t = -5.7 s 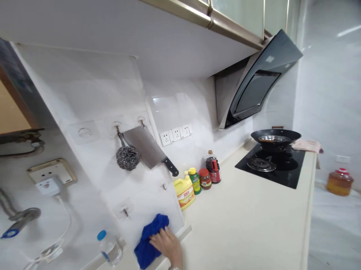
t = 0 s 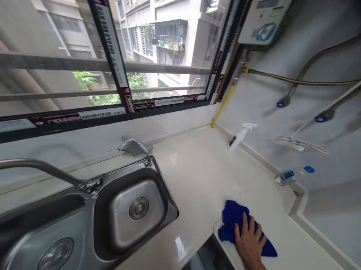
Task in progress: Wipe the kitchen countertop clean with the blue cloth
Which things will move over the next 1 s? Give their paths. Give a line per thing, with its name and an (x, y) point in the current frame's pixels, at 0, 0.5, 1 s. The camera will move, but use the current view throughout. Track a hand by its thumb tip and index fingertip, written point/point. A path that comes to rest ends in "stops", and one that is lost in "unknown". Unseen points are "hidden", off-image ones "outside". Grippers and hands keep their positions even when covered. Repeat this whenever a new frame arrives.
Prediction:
blue cloth: (240, 225) (185, 193) (173, 159)
right hand: (237, 224)/(244, 213) (182, 191)/(184, 178) (169, 157)/(173, 149)

